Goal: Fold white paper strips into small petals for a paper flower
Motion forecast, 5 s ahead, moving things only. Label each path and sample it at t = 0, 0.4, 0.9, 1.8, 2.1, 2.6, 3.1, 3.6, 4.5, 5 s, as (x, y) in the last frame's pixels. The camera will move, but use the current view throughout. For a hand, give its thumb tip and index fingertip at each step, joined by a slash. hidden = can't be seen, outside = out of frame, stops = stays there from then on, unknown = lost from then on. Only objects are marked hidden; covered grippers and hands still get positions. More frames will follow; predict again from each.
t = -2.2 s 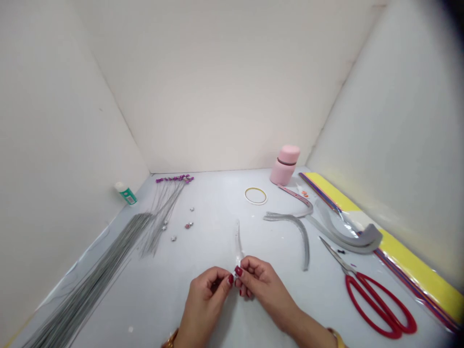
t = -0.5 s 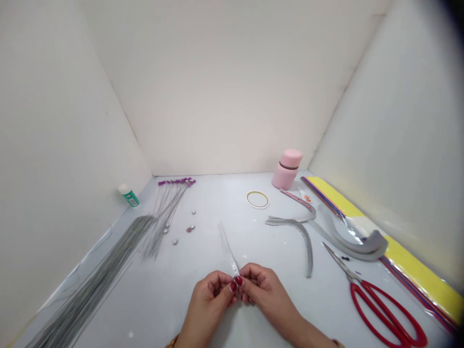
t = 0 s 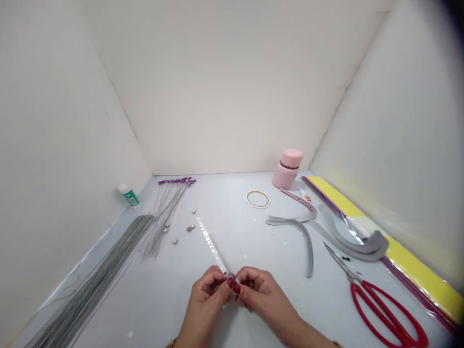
white and silver paper strip: (220, 261) (219, 261) (231, 294) (232, 288) (228, 307) (234, 300) (233, 300) (227, 310) (234, 280) (233, 279)
left hand: (235, 278)/(234, 289) (232, 291)/(237, 275) (235, 275)/(235, 297) (236, 285)/(239, 289) (239, 282)/(235, 291) (238, 280)/(238, 292) (239, 280)/(238, 289) (243, 289)/(242, 296) (237, 280)/(232, 300) (235, 279)/(233, 292)
right hand: (234, 283)/(236, 290) (235, 283)/(238, 288) (238, 271)/(240, 284) (236, 277)/(239, 291) (235, 280)/(240, 294) (237, 278)/(238, 293) (238, 274)/(239, 290) (238, 273)/(241, 288) (239, 272)/(241, 286) (238, 276)/(240, 289)

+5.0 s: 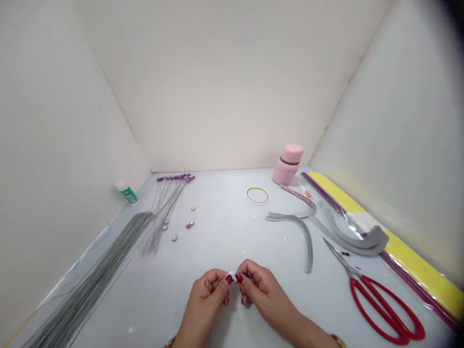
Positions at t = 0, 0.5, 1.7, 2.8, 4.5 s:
white and silver paper strip: (233, 276) (237, 286) (228, 282) (238, 290) (217, 266)
left hand: (235, 275)/(233, 289) (235, 278)/(233, 290) (235, 280)/(231, 291) (236, 284)/(238, 296) (236, 279)/(233, 295)

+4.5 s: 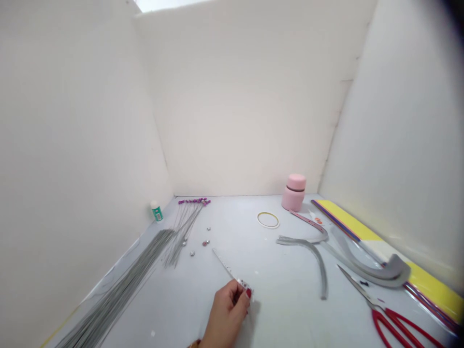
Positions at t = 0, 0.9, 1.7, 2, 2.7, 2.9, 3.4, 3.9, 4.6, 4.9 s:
white and silver paper strip: (232, 276) (236, 276) (233, 277) (232, 279) (231, 285) (229, 285) (236, 286) (238, 288) (234, 285) (231, 280)

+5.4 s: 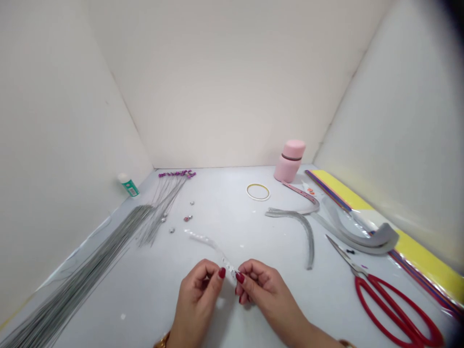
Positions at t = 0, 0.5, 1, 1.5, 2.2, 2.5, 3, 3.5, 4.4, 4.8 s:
white and silver paper strip: (223, 259) (228, 259) (238, 289) (239, 289) (241, 300) (239, 301) (242, 295) (240, 301) (234, 302) (235, 297)
left hand: (224, 269)/(227, 283) (233, 278)/(239, 282) (234, 272)/(233, 281) (233, 272)/(233, 279) unknown
right hand: (237, 272)/(237, 283) (236, 277)/(234, 287) (236, 281)/(234, 290) (235, 278)/(235, 288) (233, 279)/(234, 299) (237, 275)/(232, 298) (238, 270)/(233, 286) (235, 275)/(233, 292) stops

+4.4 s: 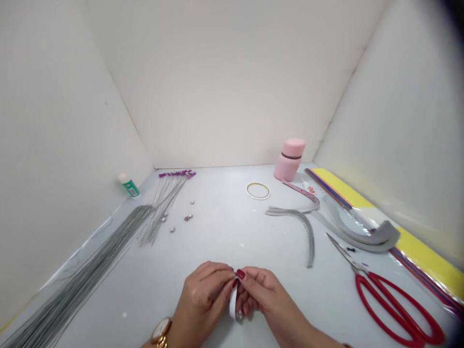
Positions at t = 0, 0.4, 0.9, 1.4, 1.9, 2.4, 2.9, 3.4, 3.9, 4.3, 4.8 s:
white and silver paper strip: (233, 300) (235, 295) (234, 282) (234, 277) (237, 281) (236, 276) (234, 276) (247, 300) (245, 294) (244, 301) (237, 304)
left hand: (230, 281)/(241, 280) (231, 273)/(238, 277) (233, 269)/(234, 279) (230, 268)/(229, 271) (231, 269)/(230, 270) (233, 273)/(232, 270) (230, 270)/(229, 270) (226, 278)/(237, 277) (231, 269)/(233, 265) (232, 269)/(233, 272) (228, 278)/(239, 279)
right hand: (239, 265)/(236, 291) (237, 267)/(233, 289) (234, 273)/(234, 287) (233, 275)/(233, 287) (232, 283)/(232, 297) (235, 276)/(234, 294) (235, 274)/(234, 285) (237, 270)/(233, 281) (238, 267)/(231, 278) (234, 273)/(232, 283) (239, 268)/(232, 282)

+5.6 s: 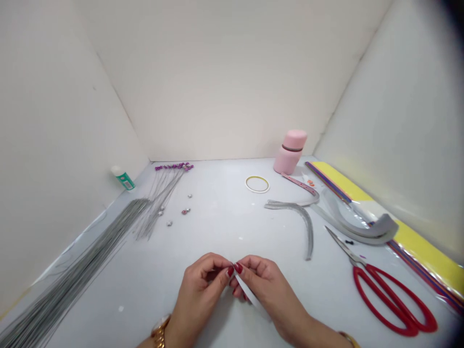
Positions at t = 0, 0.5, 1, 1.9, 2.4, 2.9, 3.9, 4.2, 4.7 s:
white and silver paper strip: (246, 289) (233, 271) (233, 269) (243, 299) (242, 298) (235, 295) (234, 273) (234, 270) (231, 268)
left hand: (231, 268)/(236, 274) (231, 264)/(230, 270) (229, 268)/(231, 271) (233, 268)/(236, 267) (231, 268)/(235, 266) (230, 271)/(242, 268) (233, 269)/(234, 262) (230, 273)/(236, 269) (231, 266)/(233, 274)
right hand: (237, 263)/(232, 276) (233, 274)/(233, 279) (232, 268)/(236, 283) (235, 263)/(229, 271) (233, 266)/(231, 280) (236, 259)/(231, 272) (235, 264)/(234, 283) stops

